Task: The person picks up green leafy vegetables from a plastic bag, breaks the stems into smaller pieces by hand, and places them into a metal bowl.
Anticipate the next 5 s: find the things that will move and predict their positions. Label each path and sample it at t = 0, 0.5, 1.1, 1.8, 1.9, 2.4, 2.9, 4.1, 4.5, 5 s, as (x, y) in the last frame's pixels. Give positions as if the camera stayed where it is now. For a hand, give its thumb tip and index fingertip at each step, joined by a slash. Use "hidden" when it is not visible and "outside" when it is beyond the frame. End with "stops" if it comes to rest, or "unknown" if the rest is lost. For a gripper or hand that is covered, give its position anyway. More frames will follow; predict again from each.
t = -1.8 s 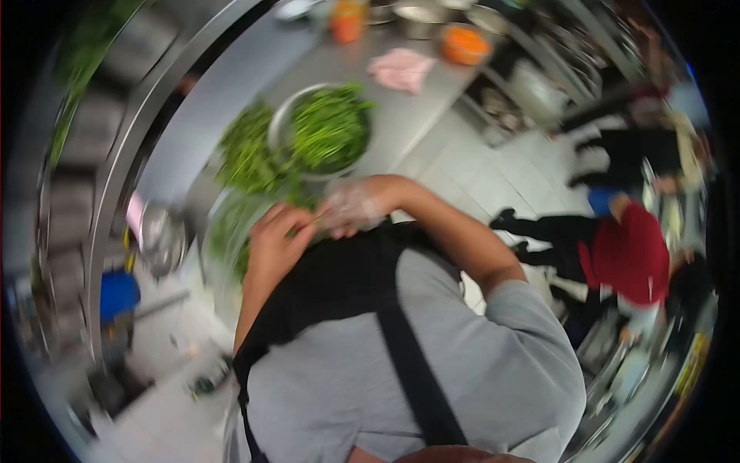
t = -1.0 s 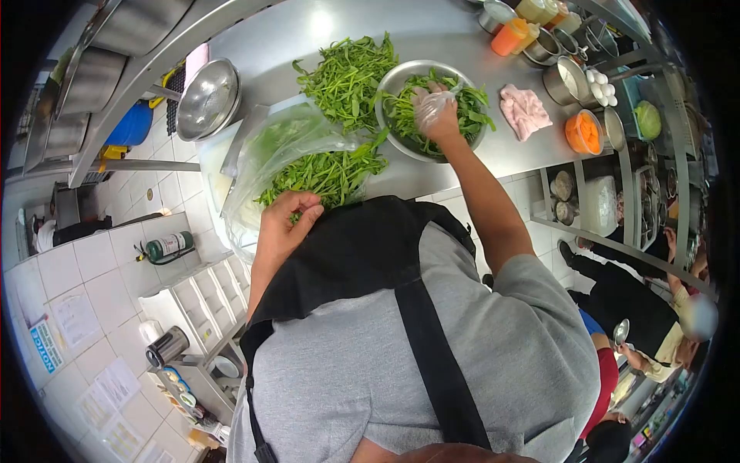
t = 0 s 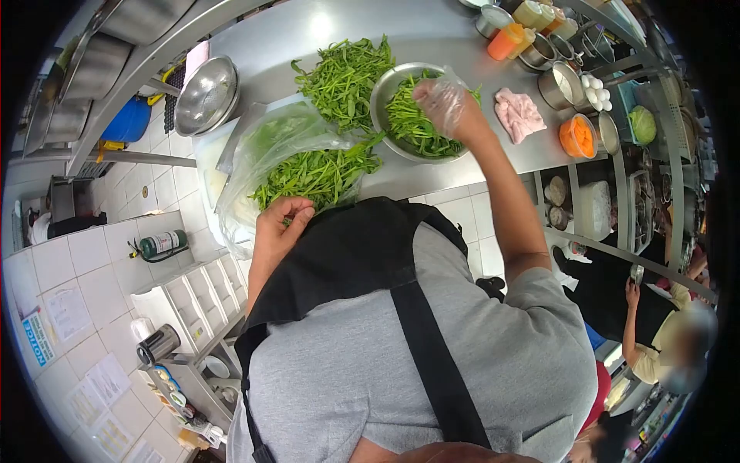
left hand: (310, 211)/(308, 203) (352, 171)/(345, 152) (399, 156)/(391, 145) (306, 105)/(336, 109) (297, 101)/(332, 103) (326, 113)/(358, 146) (359, 148)/(353, 138) (283, 160)/(281, 151) (277, 157)/(272, 149) (281, 171)/(278, 163)
right hand: (424, 95)/(421, 98) (394, 83)/(387, 61) (341, 65)/(381, 38) (471, 56)/(301, 46) (472, 62)/(297, 58) (368, 83)/(251, 166) (327, 62)/(346, 63) (328, 194)/(309, 146) (340, 175)/(321, 134) (320, 164)/(305, 141)

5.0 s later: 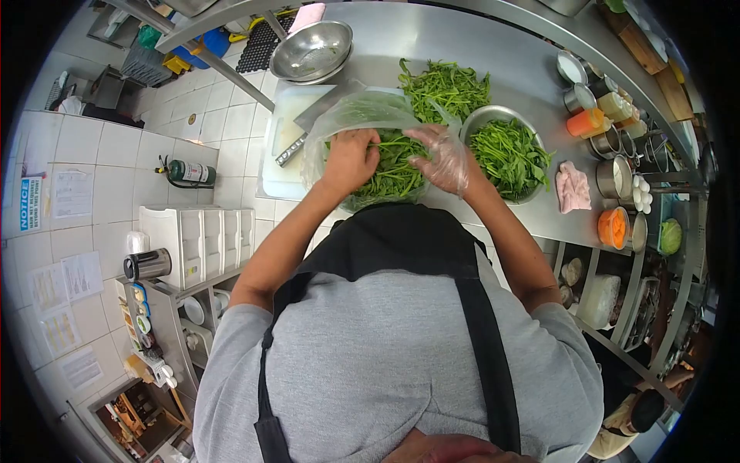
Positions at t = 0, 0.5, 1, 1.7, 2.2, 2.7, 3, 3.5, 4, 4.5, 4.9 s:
green leafy stem: hidden (378, 130) (373, 125) (502, 137) (495, 140) hidden hidden hidden hidden hidden hidden
green leafy stem: hidden hidden hidden hidden hidden (348, 151) (365, 142) (380, 113) (331, 107) (360, 111) (369, 114)
left hand: (373, 149)/(374, 140) (357, 137)/(357, 121) (355, 124)/(362, 130) (345, 173)/(344, 165) (359, 135)/(364, 127) (340, 152)/(336, 151) (350, 144)/(345, 142) (373, 146)/(382, 139) (340, 124)/(348, 135) (364, 128)/(366, 139) (373, 127)/(380, 141)
right hand: (414, 158)/(409, 132) (394, 131)/(392, 128) (395, 125)/(390, 133) (508, 122)/(498, 108) (490, 136)/(492, 126) (470, 142)/(468, 132) (369, 159)/(366, 147) (392, 111)/(386, 108) (466, 92)/(459, 81) (400, 110)/(406, 111) (400, 115)/(394, 116)

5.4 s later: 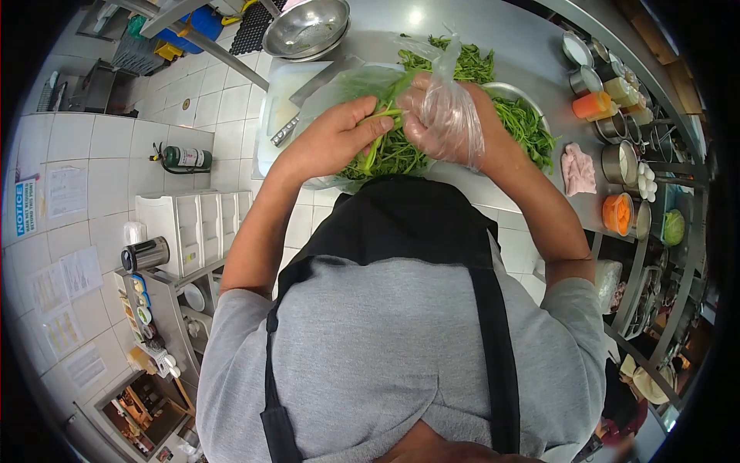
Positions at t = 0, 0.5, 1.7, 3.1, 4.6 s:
green leafy stem: (393, 112) (399, 106) (548, 92) hidden hidden
left hand: (391, 123)/(379, 133) (382, 119)/(378, 113) (355, 154)/(352, 140) (373, 131)/(374, 118) (379, 129)/(380, 148)
right hand: (410, 116)/(411, 107) (423, 115)/(420, 111) (541, 94)/(544, 88) (403, 114)/(397, 108) (425, 115)/(410, 97)

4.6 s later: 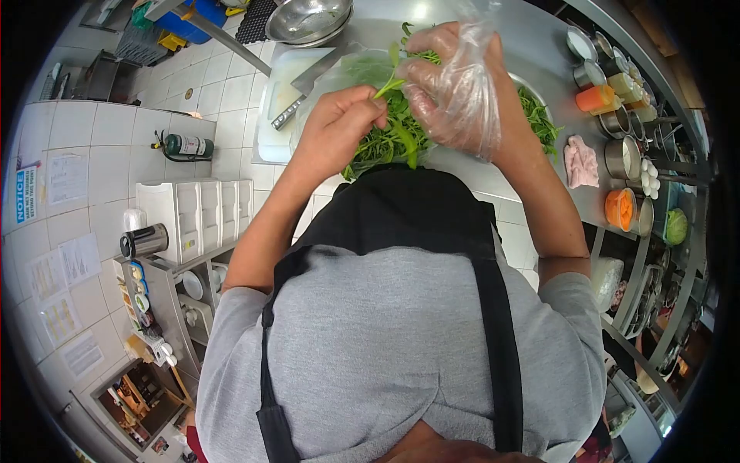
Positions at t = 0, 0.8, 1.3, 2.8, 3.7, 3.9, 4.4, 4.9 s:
green leafy stem: hidden hidden (364, 121) (409, 82) (409, 80) (414, 79) (404, 94) (409, 78)
left hand: (377, 101)/(378, 121) (334, 121)/(325, 115) (345, 137)/(342, 116) (384, 91)/(390, 89) (392, 87)/(391, 80) (391, 75)/(395, 72) (387, 100)/(389, 91) (400, 80)/(402, 75)
right hand: (422, 86)/(408, 68) (391, 124)/(393, 105) (389, 122)/(388, 110) (429, 70)/(426, 62) (435, 84)/(431, 75) (431, 92)/(429, 84) (460, 73)/(457, 70) (426, 64)/(418, 61)

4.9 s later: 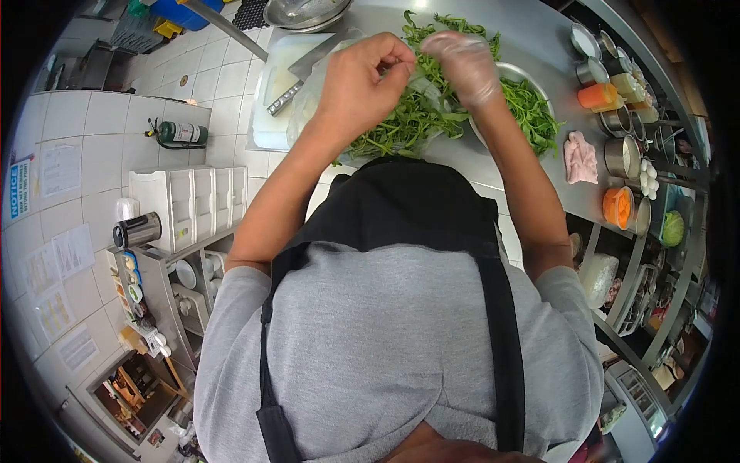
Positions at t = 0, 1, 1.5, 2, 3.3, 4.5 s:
green leafy stem: hidden (348, 92) (344, 51) (371, 67) hidden hidden
green leafy stem: hidden hidden hidden hidden (377, 89) (391, 79)
left hand: (404, 66)/(406, 61) (328, 101)/(329, 97) (325, 70)/(329, 64) (363, 82)/(366, 77) (367, 102)/(360, 92) (379, 76)/(370, 88)
right hand: (430, 51)/(422, 48) (363, 96)/(359, 81) (430, 41)/(431, 30) (399, 71)/(399, 60) (402, 82)/(396, 72) (396, 86)/(391, 73)

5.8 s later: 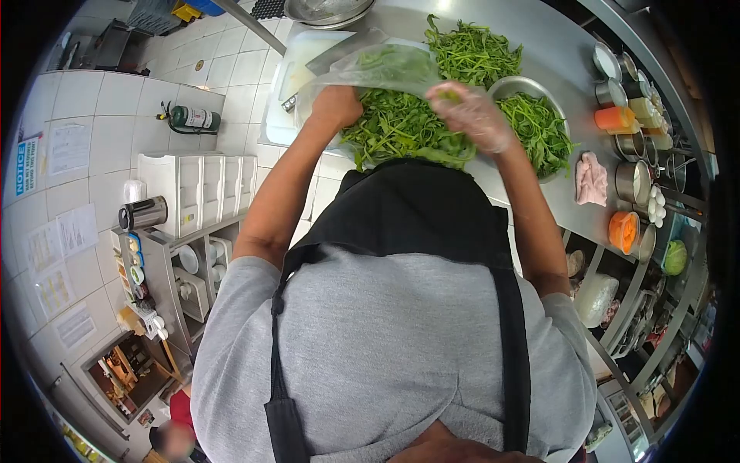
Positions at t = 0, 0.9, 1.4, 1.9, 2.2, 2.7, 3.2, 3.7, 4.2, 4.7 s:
green leafy stem: hidden (382, 113) (383, 96) (394, 78) (410, 63) (458, 141) hidden hidden hidden hidden
green leafy stem: hidden hidden hidden hidden hidden hidden (358, 99) (367, 63) (389, 62) (531, 123)
left hand: (351, 98)/(350, 97) (361, 123)/(354, 112) (366, 107)/(359, 89) (379, 80)/(380, 91) (402, 59)/(393, 65) (348, 108)/(343, 104) (335, 113)/(328, 107) (325, 87)/(324, 85) (382, 71)/(380, 67) (348, 110)/(345, 109)
right hand: (437, 99)/(432, 98) (415, 125)/(409, 110) (402, 92)/(402, 84) (405, 78)/(403, 66) (414, 67)/(423, 56) (451, 97)/(444, 100) (416, 75)/(417, 71) (431, 51)/(430, 40) (398, 62)/(398, 52) (552, 81)/(546, 74)

